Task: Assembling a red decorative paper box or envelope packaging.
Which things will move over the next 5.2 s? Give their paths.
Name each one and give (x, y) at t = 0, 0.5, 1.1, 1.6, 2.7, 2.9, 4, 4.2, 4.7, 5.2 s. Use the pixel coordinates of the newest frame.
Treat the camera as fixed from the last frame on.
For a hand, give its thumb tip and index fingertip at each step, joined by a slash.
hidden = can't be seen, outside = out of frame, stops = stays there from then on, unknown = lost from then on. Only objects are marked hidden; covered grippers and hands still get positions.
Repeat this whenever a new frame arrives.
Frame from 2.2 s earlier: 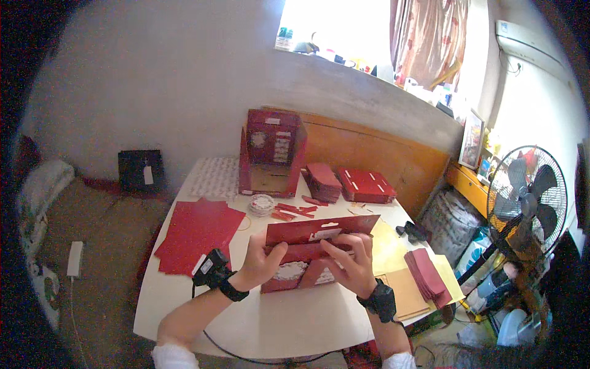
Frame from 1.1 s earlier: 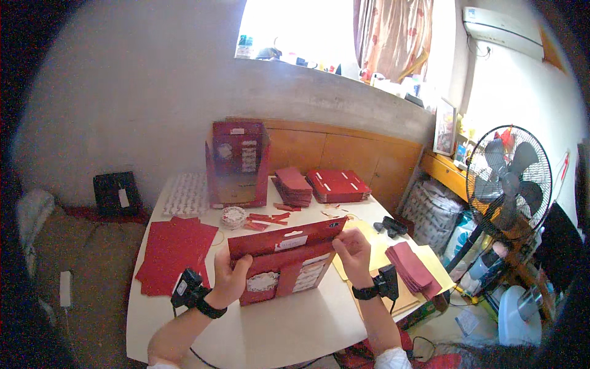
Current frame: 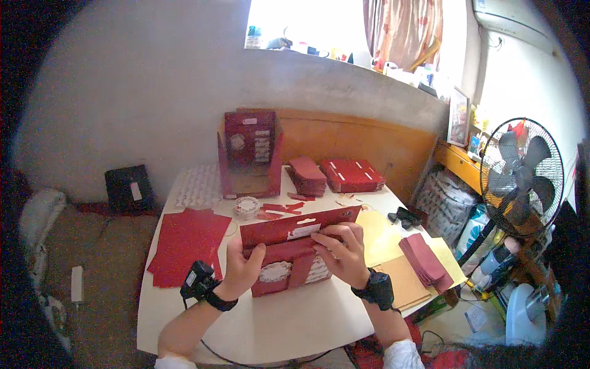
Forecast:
left hand: (262, 245)/(263, 229) (268, 241)/(273, 232) (273, 245)/(271, 229) (281, 254)/(247, 227) (282, 263)/(279, 244) (286, 263)/(283, 244) (282, 259)/(282, 250) (283, 260)/(283, 251) (281, 260)/(281, 252) (275, 257)/(276, 250)
right hand: (319, 246)/(317, 236) (311, 254)/(313, 234) (310, 257)/(313, 237) (314, 253)/(316, 235) (289, 259)/(289, 244) (292, 255)/(291, 244) (299, 256)/(301, 250) (305, 258)/(298, 250) (320, 253)/(313, 242) (320, 254)/(318, 239)

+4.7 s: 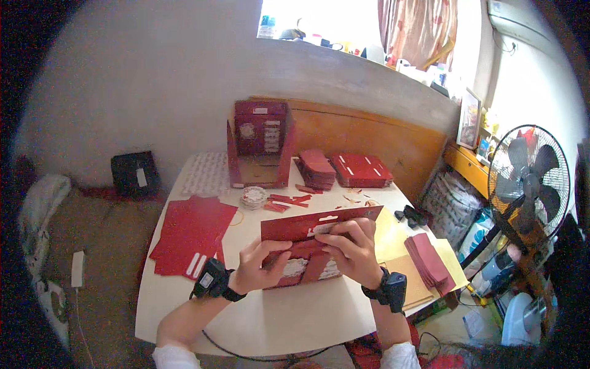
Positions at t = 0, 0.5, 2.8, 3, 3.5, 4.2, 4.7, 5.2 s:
red paper packaging box with hang tab: (313, 249) (309, 250) (301, 233) (301, 232) (296, 234) (295, 240) (296, 237) (300, 235)
left hand: (287, 253)/(288, 245) (281, 250)/(282, 242) (315, 256)/(320, 248) (315, 257)/(323, 247) (309, 258)/(322, 260) (312, 258)/(309, 254) (310, 265)/(323, 260) (317, 253)/(325, 248)
right hand: (326, 248)/(321, 236) (327, 249)/(326, 233) (320, 266)/(338, 255) (320, 266)/(339, 256) (320, 268)/(335, 256) (321, 269)/(335, 257) (321, 269)/(335, 257) (327, 262)/(341, 253)

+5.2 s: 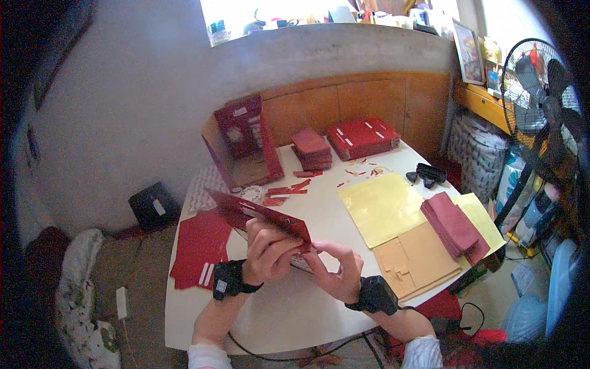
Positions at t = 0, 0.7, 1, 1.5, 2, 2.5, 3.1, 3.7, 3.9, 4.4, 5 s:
red paper packaging box with hang tab: (269, 231) (277, 226) (275, 225) (278, 224) (278, 226) (279, 224) (297, 222) (300, 228) stops
left hand: (296, 245)/(297, 240) (284, 221)/(284, 211) (285, 217)/(284, 209) (272, 215)/(269, 210) (261, 217)/(259, 215) (278, 218)/(276, 215) (248, 211)/(236, 202) (269, 223)/(268, 215) (270, 225)/(268, 219) (279, 241)/(269, 211) (279, 241)/(270, 210)
right hand: (308, 254)/(317, 243) (321, 226)/(317, 216) (308, 223)/(305, 213) (316, 217)/(312, 210) (310, 220)/(310, 213) (311, 219)/(309, 214) (332, 210)/(332, 202) (338, 212)/(340, 207) (335, 216)/(341, 205) (327, 236)/(332, 210) (327, 236)/(327, 218)

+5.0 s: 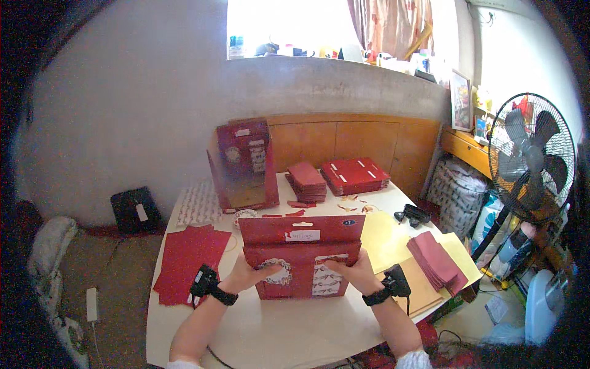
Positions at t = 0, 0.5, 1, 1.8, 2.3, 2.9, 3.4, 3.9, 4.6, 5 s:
red paper packaging box with hang tab: (301, 258) (303, 259) (305, 258) (306, 258) (303, 262) (304, 268) (308, 266) (312, 266) stops
left hand: (281, 268)/(273, 237) (282, 273)/(279, 245) (281, 272)/(281, 251) (276, 261)/(274, 239) (277, 256)/(267, 232) (286, 271)/(284, 250) (291, 272)/(291, 257) (293, 276)/(294, 262) stops
right hand: (326, 266)/(327, 249) (328, 267)/(329, 251) (332, 266)/(333, 251) (338, 262)/(344, 243) (319, 256)/(319, 251) (313, 261)/(318, 257) (305, 270)/(300, 268) (297, 275)/(291, 270) (280, 283)/(271, 278) (295, 281)/(287, 271)

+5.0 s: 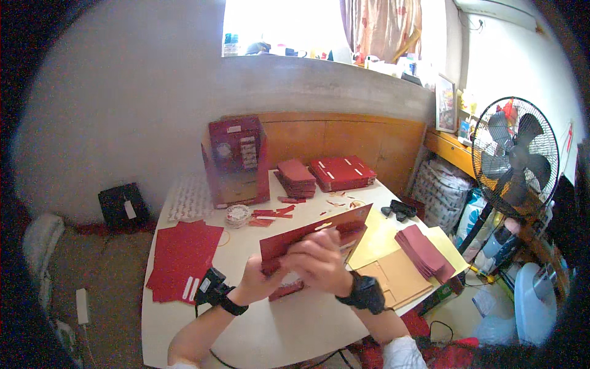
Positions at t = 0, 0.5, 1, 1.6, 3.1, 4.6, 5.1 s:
red paper packaging box with hang tab: (310, 254) (308, 253) (309, 252) (305, 247) (294, 246) (298, 248) (304, 250)
left hand: (287, 266)/(288, 253) (289, 262)/(290, 250) (289, 264)/(289, 252) (280, 259)/(280, 247) (247, 256)/(247, 243) (272, 258)/(270, 239) (287, 262)/(285, 250)
right hand: (294, 269)/(286, 259) (314, 250)/(315, 248) (321, 246)/(322, 246) (333, 237)/(333, 234) (341, 228)/(344, 226) (307, 245)/(312, 235) (311, 257)/(354, 213)

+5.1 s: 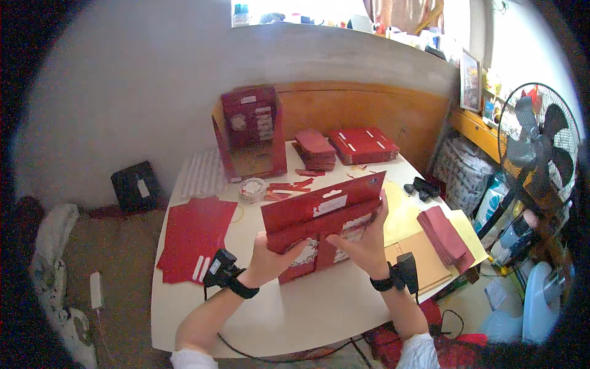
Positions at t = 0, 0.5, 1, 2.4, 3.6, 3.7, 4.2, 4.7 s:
red paper packaging box with hang tab: (324, 230) (323, 232) (321, 230) (315, 231) (312, 212) (311, 210) (309, 219) (310, 218)
left hand: (304, 243)/(302, 228) (304, 242)/(302, 228) (299, 236)/(297, 222) (291, 238)/(285, 212) (291, 235)/(284, 208) (289, 232)/(283, 207) (288, 229)/(280, 205) (286, 244)/(286, 226)
right hand: (330, 238)/(379, 190) (333, 238)/(380, 193) (333, 239)/(377, 198) (345, 229)/(345, 220) (341, 226)/(342, 208) stops

